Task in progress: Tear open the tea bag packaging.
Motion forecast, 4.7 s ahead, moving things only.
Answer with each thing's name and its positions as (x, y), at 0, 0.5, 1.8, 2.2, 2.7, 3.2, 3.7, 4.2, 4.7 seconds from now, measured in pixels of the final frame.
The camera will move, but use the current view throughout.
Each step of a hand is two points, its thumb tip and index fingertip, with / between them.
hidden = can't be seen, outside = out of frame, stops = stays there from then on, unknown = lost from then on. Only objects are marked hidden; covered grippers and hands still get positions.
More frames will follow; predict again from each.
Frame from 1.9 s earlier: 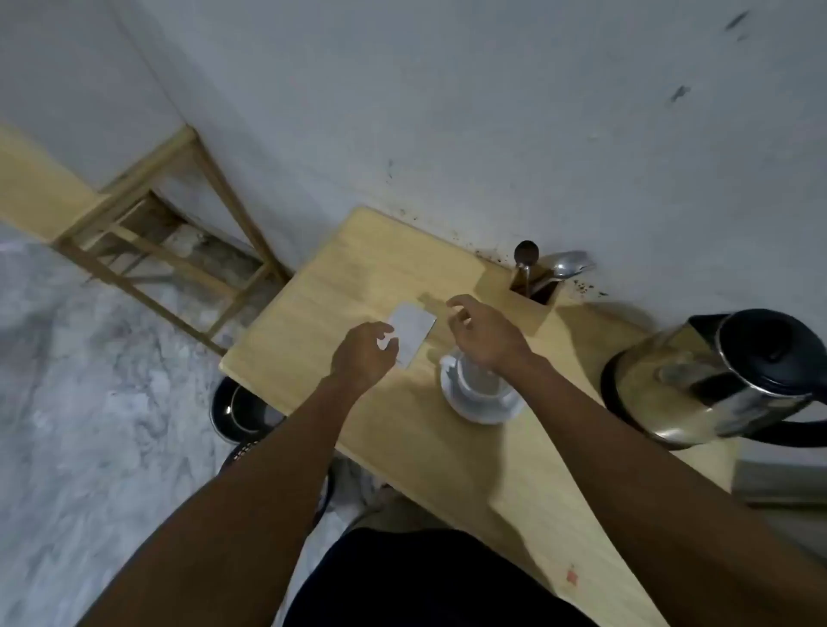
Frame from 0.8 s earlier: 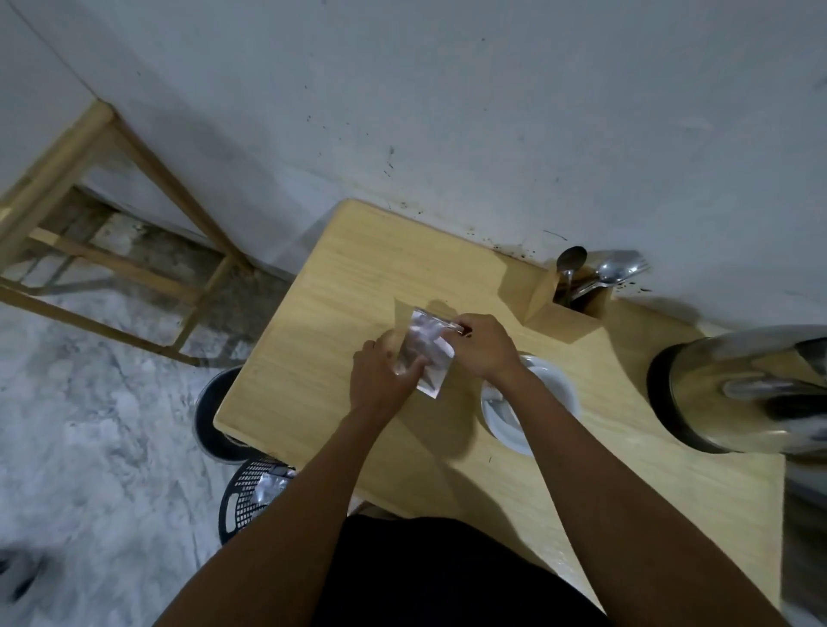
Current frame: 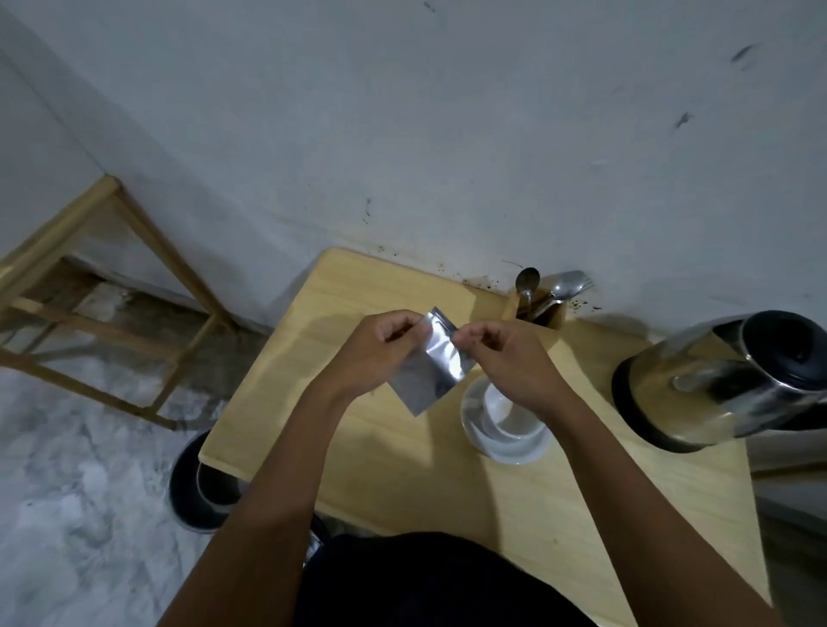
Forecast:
silver foil tea packet: (430, 363) (440, 377) (440, 367) (439, 363) (441, 361) (437, 357) (441, 349) (437, 346) (405, 332)
left hand: (429, 323)/(432, 342) (445, 326)/(460, 334) (443, 306)/(446, 332) (444, 290)/(452, 317) (443, 283)/(451, 313) (442, 290)/(451, 320) (446, 289)/(468, 295) (439, 288)/(456, 293) (391, 280)/(413, 292)
right hand: (460, 336)/(451, 342) (455, 324)/(450, 315) (454, 315)/(458, 316) (455, 294)/(461, 294) (458, 293)/(459, 294) (463, 284)/(460, 291) (468, 278)/(465, 282) (468, 280)/(462, 285) (520, 310)/(506, 310)

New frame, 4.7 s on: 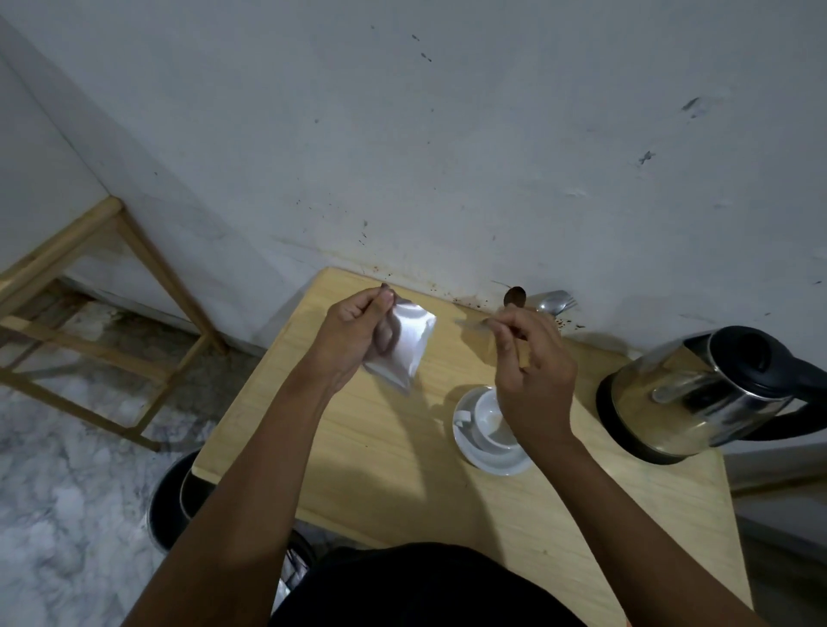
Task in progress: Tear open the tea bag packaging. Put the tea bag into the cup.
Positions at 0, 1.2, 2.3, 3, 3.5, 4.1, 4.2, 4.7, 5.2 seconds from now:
silver foil tea packet: (401, 343) (396, 370) (551, 415) (523, 406) (528, 406) (530, 404) (530, 402) (529, 404) (523, 405)
narrow foil strip: (476, 323) (408, 408) stops
left hand: (389, 294)/(408, 306) (385, 331)/(393, 336) (481, 392)/(475, 399) (463, 418)/(470, 409) stops
right hand: (506, 321)/(495, 321) (425, 381)/(430, 358) (566, 429)/(583, 424) (543, 404)/(541, 395) (546, 403)/(552, 398) (549, 399)/(558, 391) (551, 398)/(557, 390) (546, 396)/(557, 386) (543, 398)/(546, 393)

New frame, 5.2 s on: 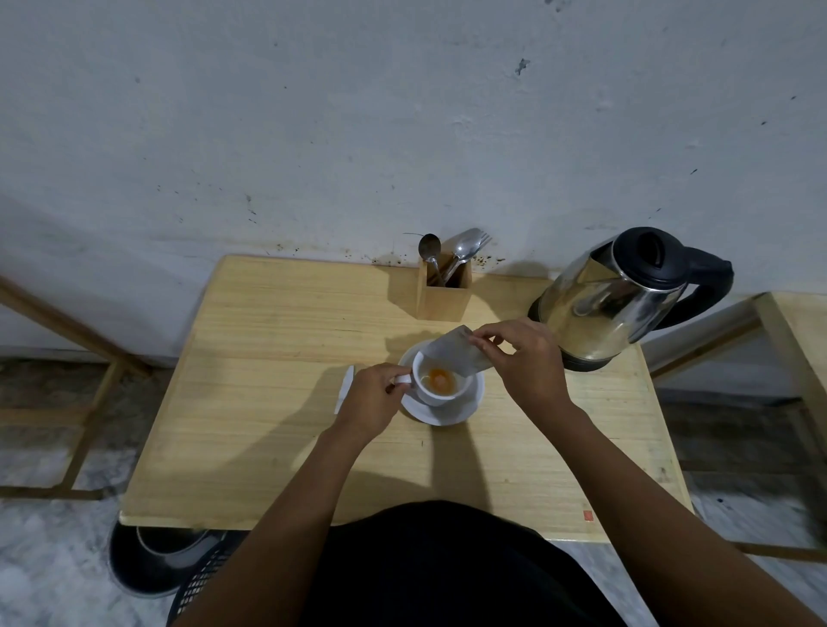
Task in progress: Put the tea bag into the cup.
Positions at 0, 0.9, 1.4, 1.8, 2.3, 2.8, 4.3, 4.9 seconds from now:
silver foil tea packet: (456, 353) (451, 350) (453, 352) (452, 354) (453, 350) (455, 351) (362, 383) (359, 373)
left hand: (403, 384)/(408, 371) (427, 349)/(426, 355) (428, 355)/(426, 356) (434, 350)/(432, 351) (436, 348)/(432, 347) (440, 350)/(435, 346) (358, 386)/(335, 356) (380, 381)/(374, 368)
right hand: (473, 341)/(475, 336) (486, 349)/(485, 344) (484, 346)/(485, 348) (484, 350)/(483, 346) (479, 346)/(479, 346) (481, 352)/(480, 355) (420, 400)/(444, 349) (422, 392)/(448, 344)

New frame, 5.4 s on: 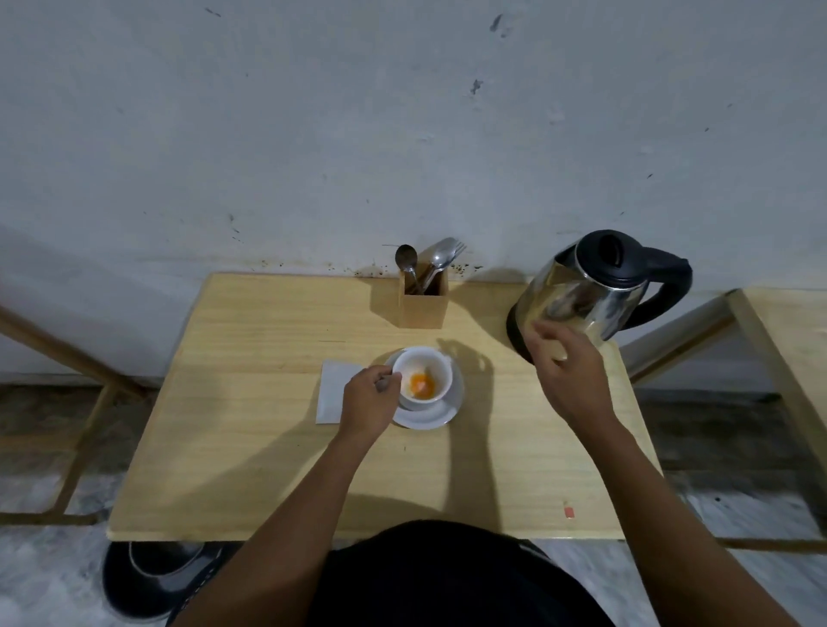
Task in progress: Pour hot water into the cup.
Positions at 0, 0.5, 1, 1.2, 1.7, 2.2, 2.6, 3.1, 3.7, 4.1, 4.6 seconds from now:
steel electric kettle: (585, 295) (580, 304) (578, 304) (577, 303) (577, 303) (578, 300) (564, 321) (539, 341) (537, 359) (540, 360) (548, 357)
left hand: (397, 374)/(395, 371) (393, 374)/(398, 376) (393, 374)/(403, 384) (398, 375)/(408, 386) (402, 373)/(410, 379) (402, 374)/(408, 378) (399, 372)/(400, 375) (396, 377)/(395, 370) (397, 377)/(399, 373) stops
right hand: (529, 335)/(532, 325) (642, 273)/(660, 256) (640, 254)/(644, 268) (639, 254)/(668, 284) (643, 260)/(672, 288) (645, 247)/(679, 274) (602, 267)/(651, 279) (537, 293)/(598, 298) (510, 312)/(579, 314) (512, 311)/(586, 310) (516, 308)/(597, 303)

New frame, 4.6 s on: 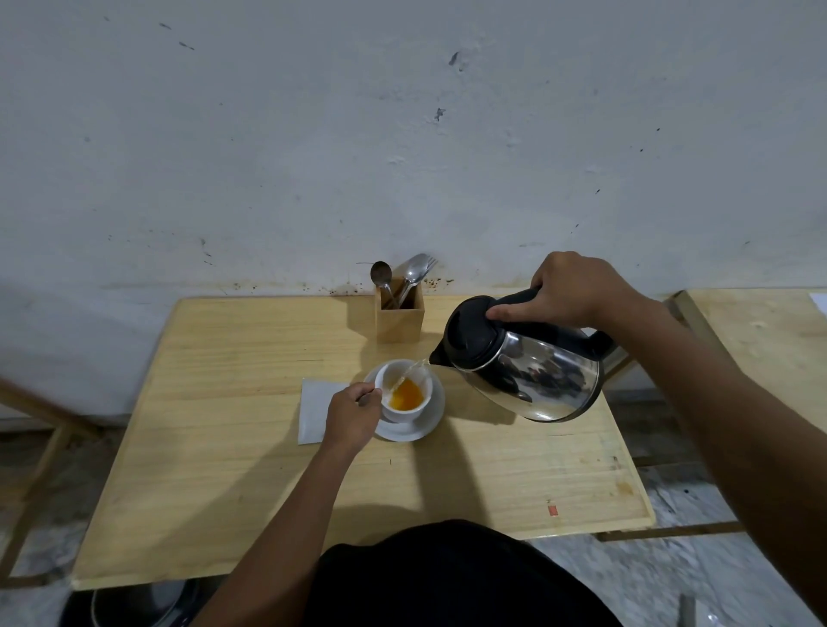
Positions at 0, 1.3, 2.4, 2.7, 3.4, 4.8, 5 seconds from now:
steel electric kettle: (519, 359) (526, 358) (528, 356) (525, 355) (542, 329) (533, 310) (533, 314)
right hand: (488, 314)/(559, 305) (494, 311)/(566, 302) (495, 311)/(567, 301) (506, 306)/(578, 297) (584, 272)/(633, 307) (597, 247)/(621, 280) (604, 253)/(622, 288)

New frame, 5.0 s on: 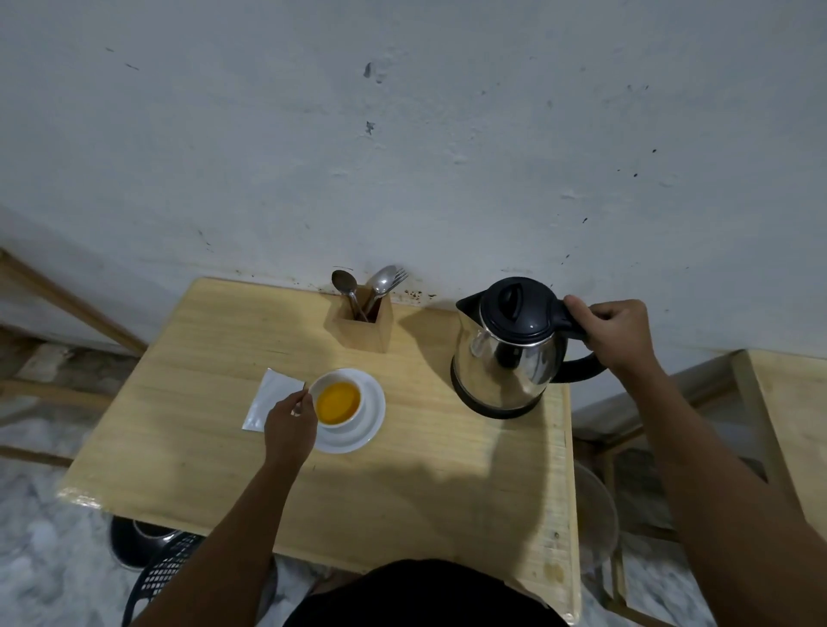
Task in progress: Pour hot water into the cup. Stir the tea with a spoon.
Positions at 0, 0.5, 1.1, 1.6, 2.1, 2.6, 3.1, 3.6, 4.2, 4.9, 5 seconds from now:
steel electric kettle: (508, 348) (509, 348) (534, 345) stops
metal spoon: (349, 291) (349, 291) (349, 291) (349, 292) (347, 274) (380, 380) (360, 412) (335, 417) (326, 406) (323, 396) (330, 394)
right hand: (565, 298)/(594, 342) (593, 296)/(578, 309) (358, 312)/(356, 310) (351, 301)/(362, 311) (338, 272)/(348, 280) (374, 387)/(375, 387) (370, 424)/(367, 407) (344, 407)/(350, 414) (336, 393)/(346, 388) (333, 384)/(343, 380) (340, 380)/(347, 377)

